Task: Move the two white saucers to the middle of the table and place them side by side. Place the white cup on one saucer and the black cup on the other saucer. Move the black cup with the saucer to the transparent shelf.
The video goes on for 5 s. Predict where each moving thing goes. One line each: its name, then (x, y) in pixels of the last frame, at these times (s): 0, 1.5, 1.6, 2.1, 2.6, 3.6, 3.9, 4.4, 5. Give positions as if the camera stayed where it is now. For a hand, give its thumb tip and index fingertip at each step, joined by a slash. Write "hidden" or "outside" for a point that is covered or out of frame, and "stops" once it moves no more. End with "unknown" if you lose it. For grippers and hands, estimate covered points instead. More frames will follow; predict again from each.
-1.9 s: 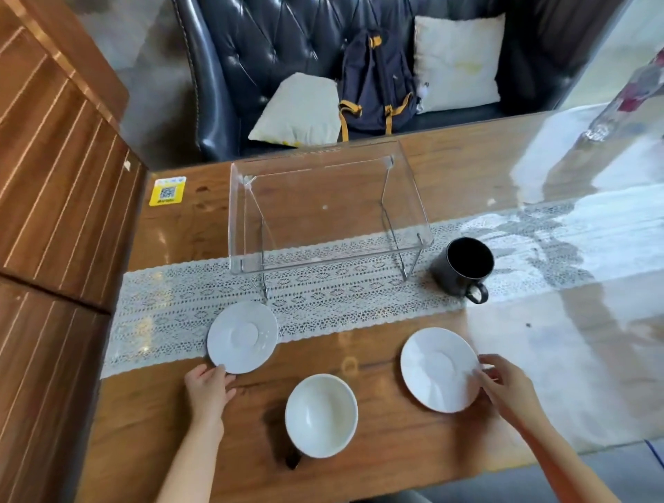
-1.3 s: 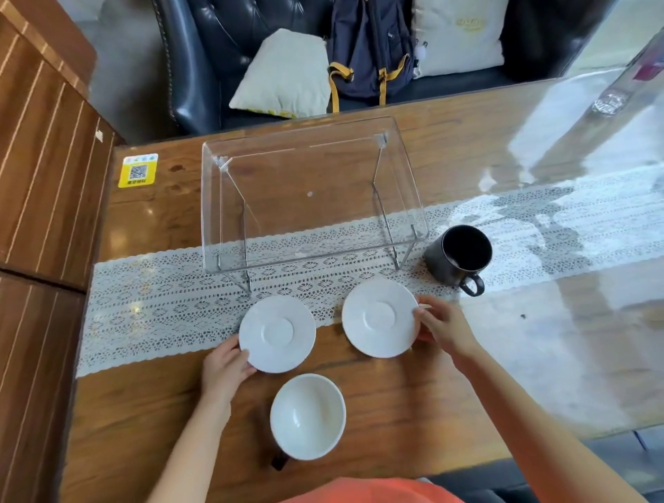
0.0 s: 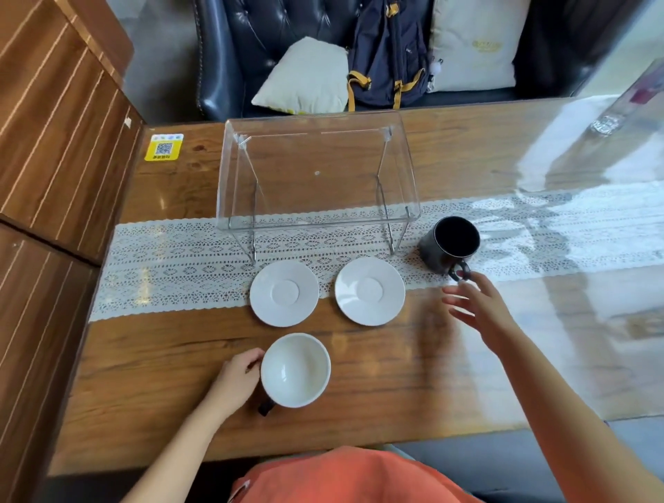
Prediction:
white saucer: (369, 290) (369, 290) (369, 290) (369, 290) (369, 290) (384, 306) (394, 226) (358, 182) (371, 189)
white cup with black outside: (296, 370) (277, 286) stops
black mug: (450, 245) (372, 278) (372, 281) (372, 283) (372, 283) (394, 295) (407, 209) (367, 167) (382, 175)
left hand: (263, 359)/(277, 358) (269, 316)/(276, 339) (268, 317)/(276, 338) (273, 323)/(286, 335) (327, 337)/(336, 333) (381, 301)/(366, 288) (377, 228)/(375, 211) (344, 176)/(345, 181) (368, 201)/(364, 193)
right hand: (458, 282)/(455, 274) (381, 305)/(380, 328) (378, 309)/(373, 331) (379, 313)/(367, 332) (415, 273)/(406, 265) (416, 301)/(414, 281) (441, 204)/(425, 196) (397, 149)/(386, 160) (404, 154)/(403, 169)

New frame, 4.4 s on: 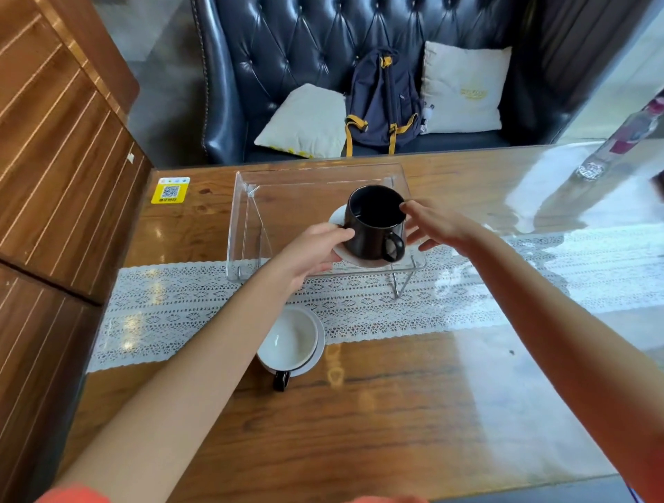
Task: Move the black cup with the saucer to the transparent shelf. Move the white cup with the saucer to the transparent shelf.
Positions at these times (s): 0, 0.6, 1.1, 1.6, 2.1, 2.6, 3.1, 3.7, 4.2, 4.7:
white saucer: (292, 341) (292, 341) (292, 341) (294, 349) (277, 323) (285, 257) (279, 249) (271, 246) (271, 248) (273, 238)
white saucer: (365, 234) (378, 241) stops
white cup with black outside: (287, 340) (287, 340) (287, 340) (291, 347) (270, 307) (279, 241) (273, 233) (265, 233) (265, 233) (267, 223)
black mug: (373, 221) (388, 228) stops
left hand: (353, 232)/(353, 234) (376, 256)/(370, 244) (243, 306)/(247, 300) (274, 350)/(263, 330) (240, 303)/(252, 283) (261, 233)/(263, 234) (256, 220)/(251, 222) (212, 221)/(217, 212) (250, 260)/(240, 239) (252, 252)/(246, 248)
right hand: (402, 205)/(391, 213) (409, 209)/(407, 221) (334, 318)/(325, 329) (309, 350)/(309, 331) (307, 308)/(299, 283) (308, 232)/(309, 226) (301, 221)/(308, 225) (295, 218)/(301, 227) (296, 232)/(298, 222) (292, 271)/(300, 240)

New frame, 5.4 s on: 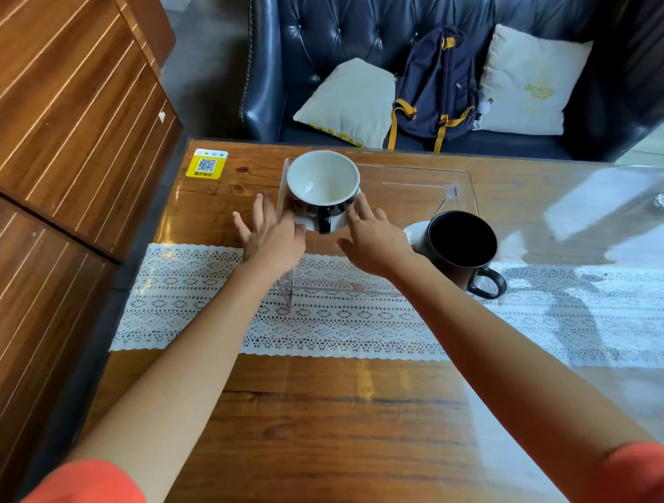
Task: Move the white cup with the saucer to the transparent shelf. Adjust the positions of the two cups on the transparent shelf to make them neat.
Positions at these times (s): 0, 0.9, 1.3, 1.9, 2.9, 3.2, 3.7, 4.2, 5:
white saucer: (436, 254) (436, 254) (437, 258) (437, 237) (436, 210) stops
black mug: (458, 250) (458, 250) (454, 250) (446, 218) (439, 191) stops
left hand: (297, 221)/(293, 226) (417, 289)/(397, 238) (441, 284)/(400, 233) (449, 271)/(412, 206) (447, 233)/(400, 186) (448, 234)/(403, 189) (443, 235)/(399, 185) (360, 275)/(356, 248) (313, 225)/(302, 222)
right hand: (339, 238)/(350, 196) (507, 220)/(509, 191) (472, 308)/(485, 240) (460, 273)/(485, 216) (457, 241)/(455, 226) (456, 236)/(456, 229) (446, 236)/(448, 229) (400, 224)/(392, 204) (326, 221)/(346, 167)

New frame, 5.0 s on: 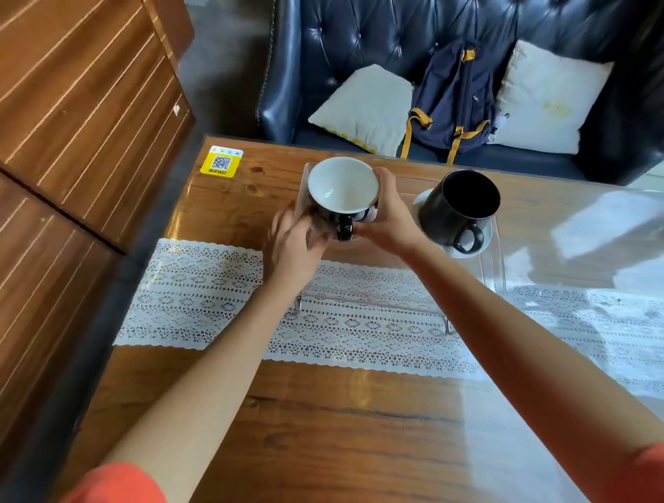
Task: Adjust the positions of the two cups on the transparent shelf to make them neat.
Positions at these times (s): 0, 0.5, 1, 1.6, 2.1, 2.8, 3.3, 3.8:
left hand: (329, 232)/(317, 228) (327, 229)/(319, 230) (326, 227)/(317, 226) (324, 222)/(316, 220) (431, 272)/(417, 224) (448, 278)/(440, 236) stops
right hand: (343, 229)/(366, 175) (340, 230)/(362, 177) (341, 228)/(366, 171) (350, 226)/(367, 179) (505, 236)/(493, 222) (465, 248)/(461, 244) (467, 251)/(467, 247) (467, 246)/(462, 238)

